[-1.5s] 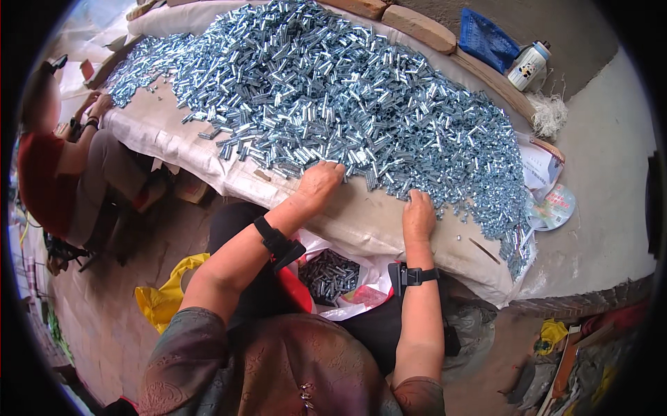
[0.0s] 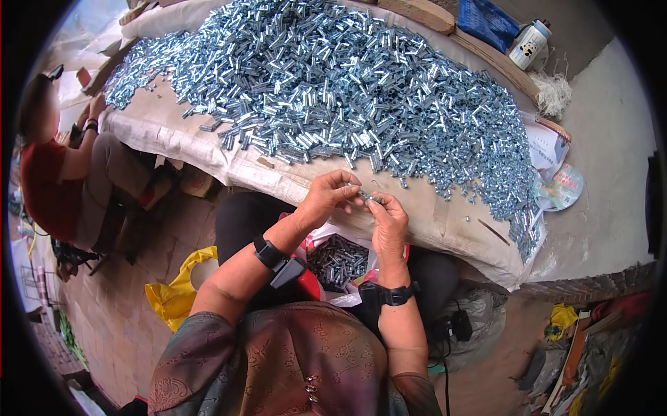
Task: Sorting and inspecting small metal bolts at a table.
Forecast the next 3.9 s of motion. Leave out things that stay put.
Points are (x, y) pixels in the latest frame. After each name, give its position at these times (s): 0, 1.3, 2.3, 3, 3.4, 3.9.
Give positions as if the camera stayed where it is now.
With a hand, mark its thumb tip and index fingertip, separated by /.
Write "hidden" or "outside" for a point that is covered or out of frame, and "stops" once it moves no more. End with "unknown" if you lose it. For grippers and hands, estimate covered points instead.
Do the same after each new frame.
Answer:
left hand: (356, 187)/(358, 184) (346, 170)/(349, 165) (350, 186)/(353, 187) (357, 197)/(357, 194) (356, 195)/(358, 190) (367, 169)/(370, 166)
right hand: (371, 203)/(374, 194) (401, 188)/(403, 182) (365, 204)/(370, 193) (366, 208)/(371, 198) (392, 189)/(398, 176) (395, 186)/(397, 181)

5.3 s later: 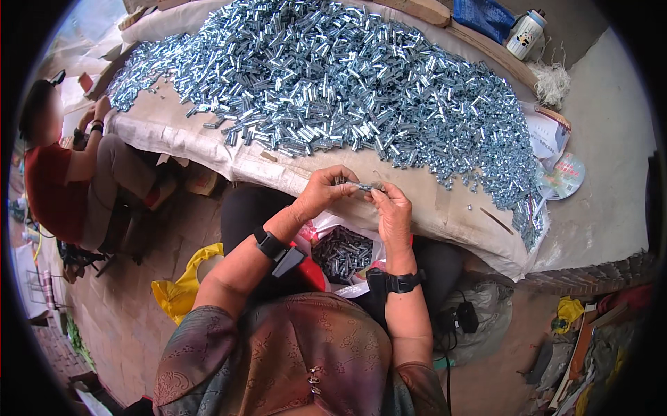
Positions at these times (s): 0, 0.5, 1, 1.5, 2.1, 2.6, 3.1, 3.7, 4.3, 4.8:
silver metal sleeve: (363, 187) (365, 188) (366, 187) (364, 189) (353, 177) hidden hidden hidden hidden hidden
left hand: (355, 189)/(356, 184) (356, 184)/(357, 182) (358, 184)/(358, 184) (355, 184)/(354, 185) (348, 172)/(349, 174) (311, 129)/(305, 117) (320, 150)/(320, 149) (348, 188)/(351, 182) (353, 184)/(353, 184) (366, 199)/(368, 195)
right hand: (374, 192)/(375, 181) (375, 194)/(374, 183) (372, 194)/(373, 184) (370, 196)/(370, 184) (376, 197)/(373, 190) (381, 193)/(383, 185) (379, 192)/(381, 184) (370, 191)/(373, 183) (367, 194)/(369, 186) (388, 191)/(390, 180)

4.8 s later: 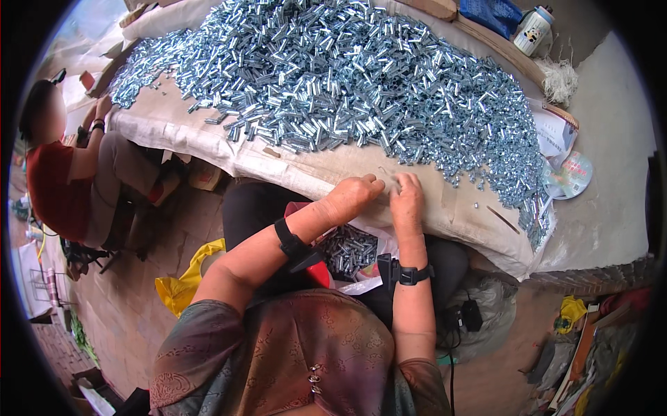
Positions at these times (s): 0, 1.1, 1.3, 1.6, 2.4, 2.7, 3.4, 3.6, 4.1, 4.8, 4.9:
left hand: (371, 196)/(373, 192) (348, 155)/(357, 146) (350, 152)/(355, 145) (353, 158)/(353, 156) (354, 186)/(357, 178) (358, 187)/(358, 182) (359, 185)/(360, 180) (359, 184)/(361, 181) (359, 179)/(361, 181) (373, 194)/(374, 190) (373, 194)/(375, 190)
right hand: (394, 188)/(395, 176) (404, 173)/(406, 167) (401, 175)/(404, 169) (401, 176)/(403, 170) (375, 187)/(379, 176) (373, 188)/(377, 178) (377, 192)/(379, 180) (378, 194)/(378, 182) (375, 195)/(379, 185) (385, 196)/(386, 187) (388, 194)/(389, 184)

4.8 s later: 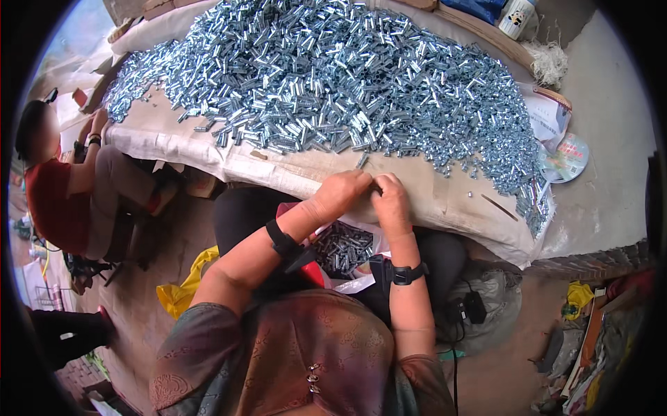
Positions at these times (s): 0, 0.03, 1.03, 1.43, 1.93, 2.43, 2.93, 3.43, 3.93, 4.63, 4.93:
silver metal sleeve: (362, 161) (362, 161) (350, 162) (345, 162) (353, 178) (358, 177) hidden hidden hidden hidden hidden
left hand: (362, 189)/(363, 185) (362, 190)/(363, 185) (354, 166)/(354, 163) (353, 169)/(354, 162) (346, 169)/(347, 170) (349, 170)/(348, 171) (370, 190)/(366, 185) (353, 149)/(355, 145) (351, 169)/(349, 166) (346, 173)/(344, 167) (353, 181)/(355, 174)
right hand: (375, 191)/(375, 181) (378, 189)/(379, 179) (386, 174)/(383, 167) (374, 182)/(376, 172) (362, 185)/(366, 174) (363, 185)/(367, 176) (387, 182)/(389, 171) (397, 160)/(399, 156) (398, 158)/(400, 154) (390, 172)/(392, 165) (363, 177)/(368, 169)

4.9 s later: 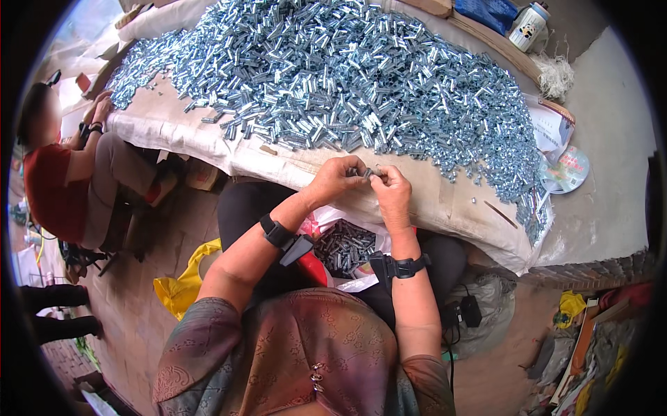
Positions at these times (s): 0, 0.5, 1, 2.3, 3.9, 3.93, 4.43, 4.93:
left hand: (363, 181)/(365, 174) (359, 166)/(361, 164) (362, 170)/(364, 168) (365, 142)/(370, 136) (363, 175)/(365, 168) (363, 174)/(364, 168) (359, 164)/(358, 164) (355, 169)/(357, 172)
right hand: (372, 177)/(377, 170) (374, 183)/(377, 174) (378, 183)/(381, 176) (400, 165)/(402, 153) (386, 172)/(387, 164) (393, 169)/(394, 160) (401, 167)/(402, 162) (377, 183)/(379, 172)

